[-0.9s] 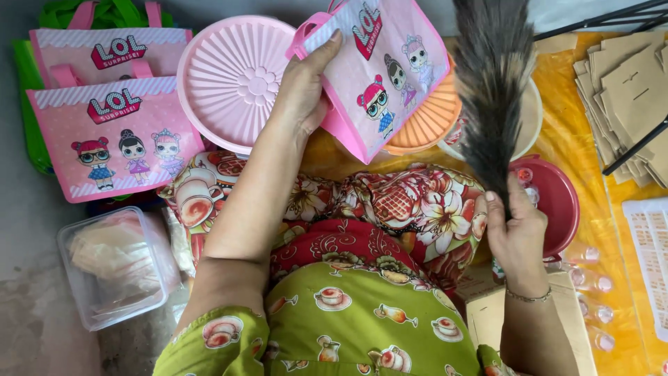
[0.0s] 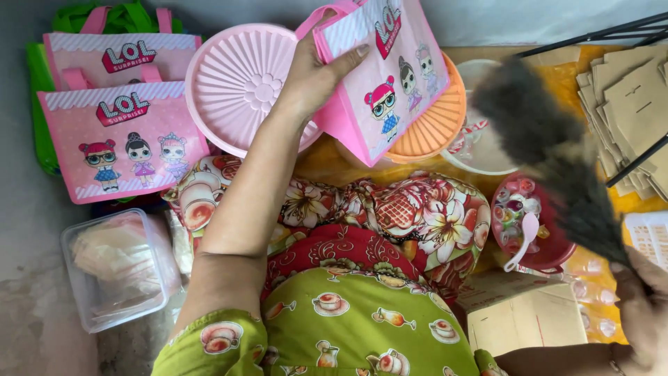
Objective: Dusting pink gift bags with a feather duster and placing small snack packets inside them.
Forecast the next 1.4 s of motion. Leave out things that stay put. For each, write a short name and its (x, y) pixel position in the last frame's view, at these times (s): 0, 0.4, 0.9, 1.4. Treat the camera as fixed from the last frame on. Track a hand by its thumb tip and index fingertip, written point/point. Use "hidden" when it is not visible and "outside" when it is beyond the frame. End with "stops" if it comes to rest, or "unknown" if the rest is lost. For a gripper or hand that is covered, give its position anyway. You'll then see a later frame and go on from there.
pink LOL gift bag: (382, 78) (385, 94) (408, 95) (416, 96)
dark feather duster: (553, 157) (460, 81) hidden hidden
left hand: (369, 49)/(360, 25) (381, 65)/(393, 53) (381, 89)/(389, 78) (403, 113)/(409, 83)
right hand: (615, 265)/(619, 242) (507, 192)/(501, 166) (461, 159)/(452, 144) (497, 96)/(482, 100)

